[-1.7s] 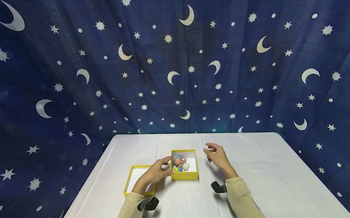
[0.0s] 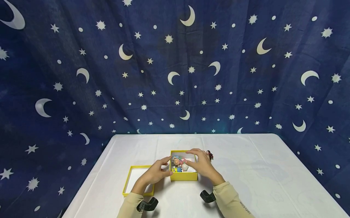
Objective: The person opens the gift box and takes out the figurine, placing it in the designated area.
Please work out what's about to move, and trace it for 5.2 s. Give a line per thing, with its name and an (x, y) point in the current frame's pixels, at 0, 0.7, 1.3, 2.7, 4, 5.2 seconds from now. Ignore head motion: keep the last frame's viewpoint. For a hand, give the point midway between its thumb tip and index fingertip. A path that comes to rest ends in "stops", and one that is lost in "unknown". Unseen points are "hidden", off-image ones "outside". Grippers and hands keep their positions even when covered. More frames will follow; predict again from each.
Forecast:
yellow and blue minion figurine: (177, 170) (177, 170) (177, 170) (176, 170) (178, 164) (187, 156)
right hand: (186, 158) (181, 167) (179, 170) (179, 172) (180, 165) (190, 155)

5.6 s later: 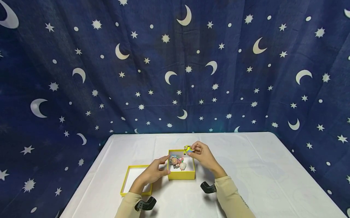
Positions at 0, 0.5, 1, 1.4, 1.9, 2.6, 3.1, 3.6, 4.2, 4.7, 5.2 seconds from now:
yellow and blue minion figurine: (188, 150) (193, 148) (198, 146) (200, 146) (206, 146) (212, 148) (214, 149) (214, 151) stops
right hand: (191, 153) (192, 147) (197, 146) (199, 146) (206, 146) (213, 147) (215, 149) (215, 151) stops

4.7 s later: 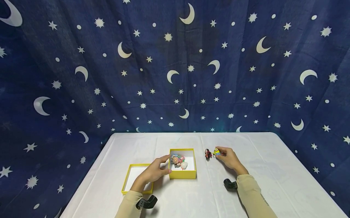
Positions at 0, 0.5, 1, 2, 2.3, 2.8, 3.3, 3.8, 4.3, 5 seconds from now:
right hand: (218, 152) (218, 153) (218, 152) (215, 146) (213, 146) (208, 147) (201, 150) (193, 152) (188, 155) (185, 160)

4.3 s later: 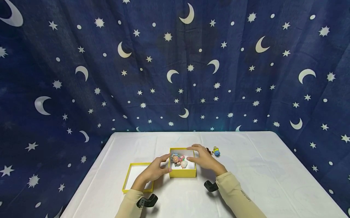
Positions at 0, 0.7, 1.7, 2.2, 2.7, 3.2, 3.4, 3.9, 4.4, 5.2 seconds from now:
small round white figurine: (184, 164) (184, 164) (184, 164) (184, 164) (184, 164) (184, 163) (184, 162) (185, 158) (186, 155) (194, 148)
right hand: (188, 154) (185, 159) (186, 164) (185, 165) (186, 165) (186, 164) (186, 162) (187, 160) (188, 156) (195, 149)

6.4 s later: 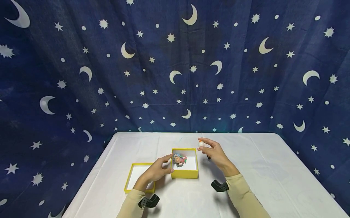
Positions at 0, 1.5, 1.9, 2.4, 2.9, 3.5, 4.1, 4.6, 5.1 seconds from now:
small round white figurine: (202, 144) (216, 142) (220, 142) (223, 143) (224, 144) (225, 147) (226, 150) stops
right hand: (200, 144) (218, 140) (222, 141) (225, 142) (226, 143) (227, 146) (228, 150) (228, 152) (227, 153)

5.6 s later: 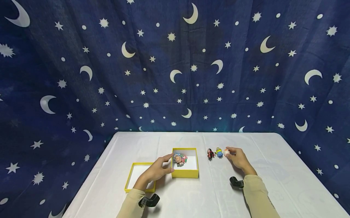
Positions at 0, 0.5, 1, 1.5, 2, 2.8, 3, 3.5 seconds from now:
right hand: (229, 152) (230, 152) (228, 149) (222, 146) (215, 147) (202, 149) (197, 150) (189, 152)

